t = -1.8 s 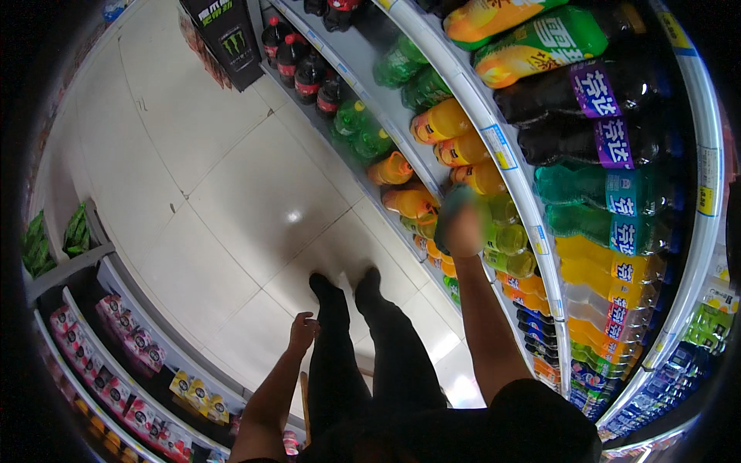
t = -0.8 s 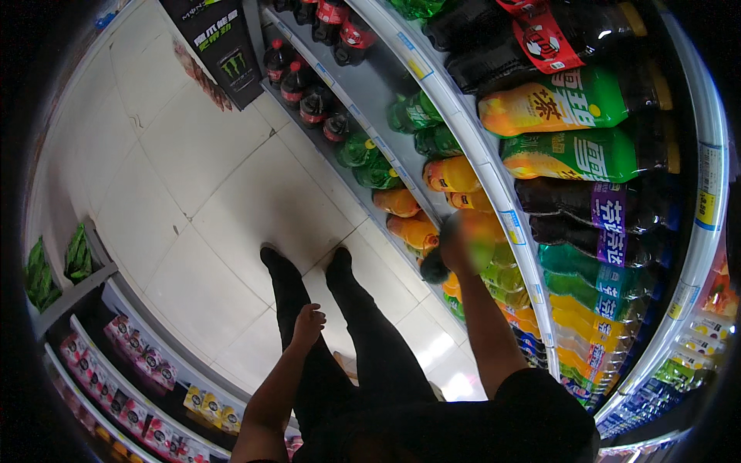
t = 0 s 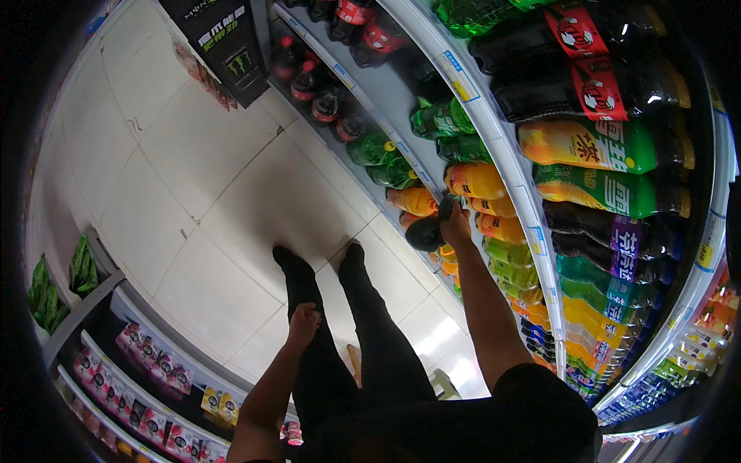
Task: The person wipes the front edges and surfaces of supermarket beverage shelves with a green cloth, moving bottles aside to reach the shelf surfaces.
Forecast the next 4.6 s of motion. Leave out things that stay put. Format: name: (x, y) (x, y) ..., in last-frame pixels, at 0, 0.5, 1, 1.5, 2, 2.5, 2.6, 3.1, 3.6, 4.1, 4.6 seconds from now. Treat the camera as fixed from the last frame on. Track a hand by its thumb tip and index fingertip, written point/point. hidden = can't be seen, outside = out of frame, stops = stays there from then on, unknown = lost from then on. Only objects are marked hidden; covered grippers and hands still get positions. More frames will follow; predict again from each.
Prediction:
green cloth: (427, 229) (416, 219) (408, 206) (399, 188) (393, 145) (383, 130) (386, 127) (336, 110) (318, 97) (302, 75) (282, 58)
left hand: (315, 314)/(314, 307) (309, 305)/(308, 298) (290, 302)/(289, 296) (264, 290)/(267, 281) (262, 257)/(263, 249) (244, 253)/(246, 246) (237, 253)/(238, 245) (241, 255)/(242, 247) (234, 248)/(236, 240) (231, 246)/(233, 239) (246, 247)/(246, 239)
right hand: (444, 222)/(456, 201) (428, 204)/(439, 187) (411, 178)/(423, 163) (405, 163)/(414, 150) (398, 117)/(406, 111) (395, 104)/(401, 96) (396, 106)/(401, 95) (350, 90)/(357, 73) (323, 71)/(335, 55) (305, 50)/(317, 39) (289, 34)/(299, 17)

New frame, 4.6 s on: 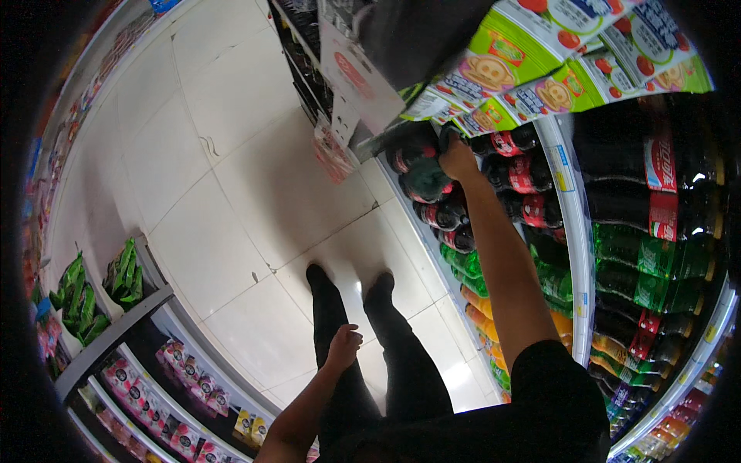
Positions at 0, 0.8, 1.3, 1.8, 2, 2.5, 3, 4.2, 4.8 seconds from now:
green cloth: (428, 176) (441, 181) (441, 204) (445, 205) (448, 200) (461, 230) (492, 258) (500, 249) (489, 239)
red-label cola bottle: (505, 144) (505, 144) (505, 144) (505, 144) (505, 144) (505, 144) (505, 144) (505, 144) (505, 115)
left hand: (357, 337)/(355, 328) (363, 295)/(358, 285) (454, 123)/(449, 103) (471, 115)/(454, 80) (468, 112)/(454, 81) (460, 111)/(452, 78) (481, 168)/(491, 144) (504, 185)/(508, 147) (548, 108)/(548, 91)
right hand: (441, 153)/(451, 131) (448, 160)/(458, 134) (450, 189)/(462, 165) (463, 194)/(480, 174) (465, 185)/(480, 165) (476, 218)/(492, 205) (528, 238)/(541, 234) (516, 202)/(534, 207) (509, 228)/(521, 228)

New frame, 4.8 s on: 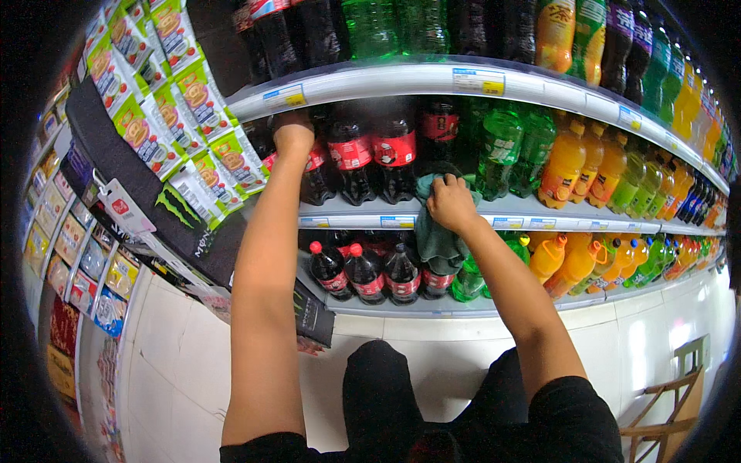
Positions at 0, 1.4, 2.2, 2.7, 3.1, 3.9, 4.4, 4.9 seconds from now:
green cloth: (440, 229) (368, 229) (493, 231) (501, 246) (540, 248) (540, 255) (539, 255) (557, 246)
left hand: (307, 116)/(297, 112) (379, 343)/(374, 327) (435, 257)/(430, 226) (427, 162)/(408, 145) (505, 176)/(484, 162) (514, 195)/(502, 159) (540, 166)/(522, 154) (540, 169)/(525, 160)
right hand: (433, 199)/(440, 186) (341, 244)/(326, 229) (464, 216)/(462, 200) (509, 225)/(508, 212) (548, 229)/(541, 216) (530, 222)/(526, 210) (530, 227)/(524, 212) (567, 237)/(555, 220)

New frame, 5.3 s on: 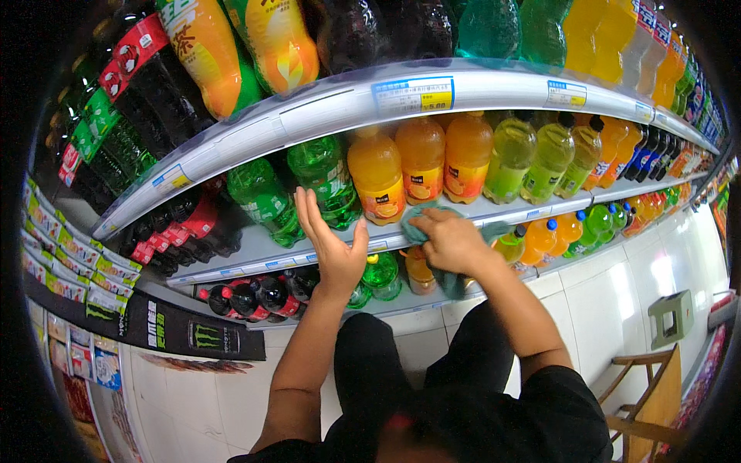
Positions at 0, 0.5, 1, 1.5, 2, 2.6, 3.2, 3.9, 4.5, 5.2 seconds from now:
green cloth: (447, 245) (427, 257) (473, 250) (489, 253) (496, 258) (528, 253) (554, 245) (569, 235) (622, 219) (597, 240)
orange juice bottle: (421, 160) (421, 160) (430, 167) (424, 172) stops
orange juice bottle: (467, 159) (467, 159) (467, 159) (467, 159) (469, 161) (468, 166) (476, 172) stops
left hand: (356, 217)/(311, 188) (438, 158)/(428, 119) (445, 109)/(444, 75) (420, 119)/(416, 110) (483, 117)/(478, 82) (475, 117)/(468, 100) (504, 112)/(495, 100) (552, 124)/(534, 116) (563, 144)/(560, 121) (568, 239)/(570, 218)
right hand: (433, 240)/(422, 216) (432, 234)/(427, 220) (476, 230)/(466, 210) (489, 224)/(477, 207) (482, 225)/(475, 210) (536, 217)/(528, 200) (554, 223)/(546, 209) (577, 220)/(574, 207) (632, 202)/(634, 185) (599, 198)/(592, 188)

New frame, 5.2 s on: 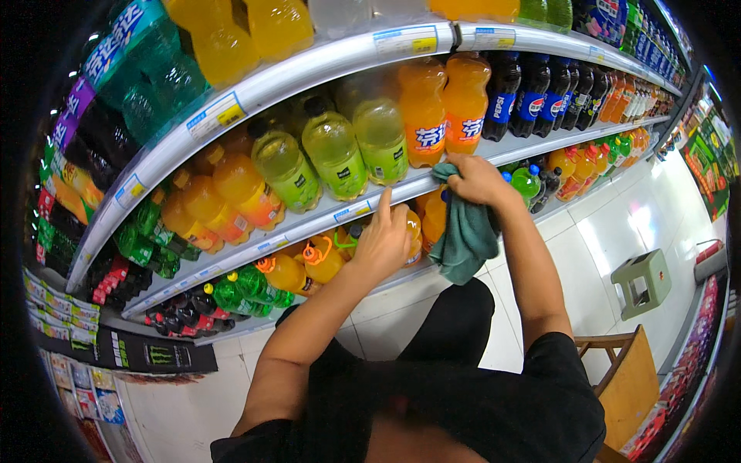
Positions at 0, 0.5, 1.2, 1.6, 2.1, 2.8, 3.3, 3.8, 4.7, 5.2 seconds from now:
green cloth: (464, 229) (424, 243) (221, 307) (206, 353) (205, 353) (233, 365) (210, 340) (208, 342) (221, 340) (226, 340)
left hand: (408, 237)/(405, 212) (375, 300)/(375, 284) (260, 351)/(261, 340) (205, 355)/(208, 345) (193, 350)/(199, 343) (220, 363)/(224, 354) (205, 338)/(200, 337) (202, 338)/(196, 338) (217, 341)/(212, 338) (221, 344)/(214, 337)
right hand: (457, 176)/(451, 165) (429, 197)/(424, 172) (225, 290)/(221, 263) (206, 360)/(196, 338) (245, 343)/(242, 331) (244, 351)/(238, 337) (287, 349)/(281, 339) (301, 355)/(297, 344) (314, 365)/(310, 361) (315, 363)/(311, 358)

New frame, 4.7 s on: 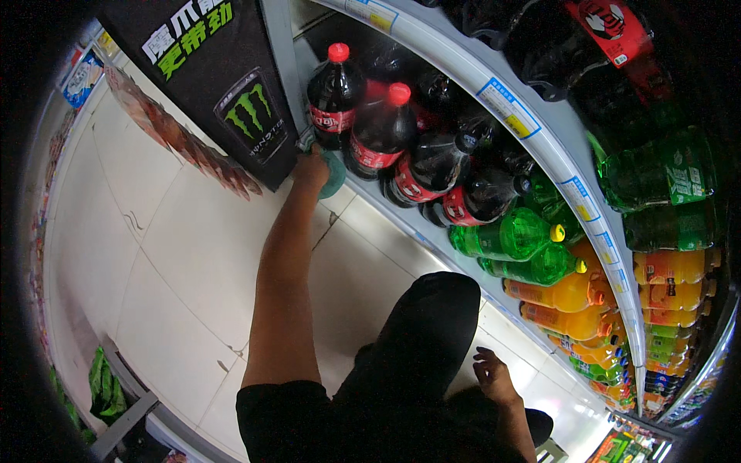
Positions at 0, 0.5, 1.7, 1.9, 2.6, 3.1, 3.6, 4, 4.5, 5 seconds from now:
green cloth: (324, 168) (327, 173) (311, 163) (336, 187) (368, 218) (375, 224) (348, 211) (356, 196) (349, 200) (370, 212)
left hand: (320, 165)/(314, 150) (318, 171)/(315, 152) (307, 159)/(306, 141) (330, 179)/(328, 158) (364, 209)/(360, 185) (373, 218)/(368, 194) (327, 208)/(316, 196) (349, 196)/(345, 190) (349, 197)/(338, 177) (367, 208)/(366, 185)
right hand: (477, 369)/(475, 360) (482, 369)/(482, 361) (480, 361)/(476, 349) (477, 361)/(473, 351) (481, 369)/(481, 354) (500, 372)/(501, 358) (498, 374)/(497, 360) (496, 384)/(493, 371) (501, 368)/(500, 355) (496, 372)/(495, 359)

